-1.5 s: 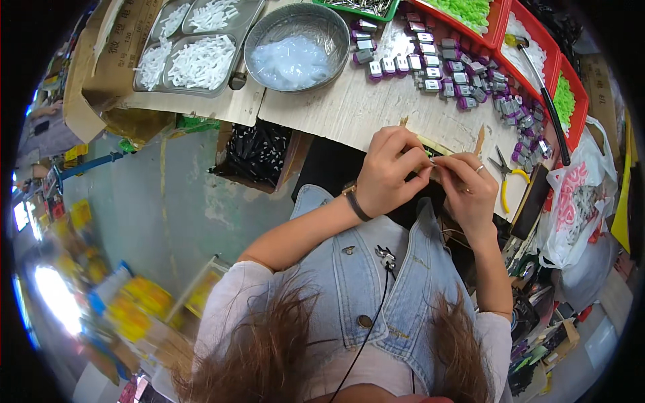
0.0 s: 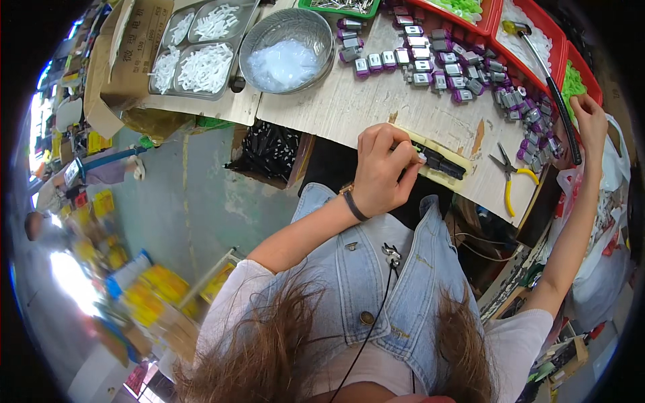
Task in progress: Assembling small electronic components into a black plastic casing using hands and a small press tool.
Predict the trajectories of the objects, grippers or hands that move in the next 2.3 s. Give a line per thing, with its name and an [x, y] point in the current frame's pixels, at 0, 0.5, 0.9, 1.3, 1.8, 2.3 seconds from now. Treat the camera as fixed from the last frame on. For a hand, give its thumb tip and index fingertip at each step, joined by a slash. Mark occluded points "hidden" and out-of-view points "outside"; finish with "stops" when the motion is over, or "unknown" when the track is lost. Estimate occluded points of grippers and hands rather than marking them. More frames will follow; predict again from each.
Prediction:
cream assembly jig: [433, 161] [423, 154] [419, 153] stops
black plastic casing with purple motor: [435, 160] [424, 154] [418, 152] stops
small green gear: hidden hidden hidden [432, 179] [435, 183] [412, 205]
left hand: [413, 161]/[411, 161] [408, 180]/[407, 178] [401, 186]/[401, 182] [422, 198]/[423, 190] [426, 192]/[428, 187] [407, 215]/[413, 186]
right hand: [576, 98]/[580, 104] [445, 166]/[444, 151] [438, 164]/[440, 150] [439, 183]/[435, 168] [442, 191]/[441, 176] [428, 205]/[430, 195]

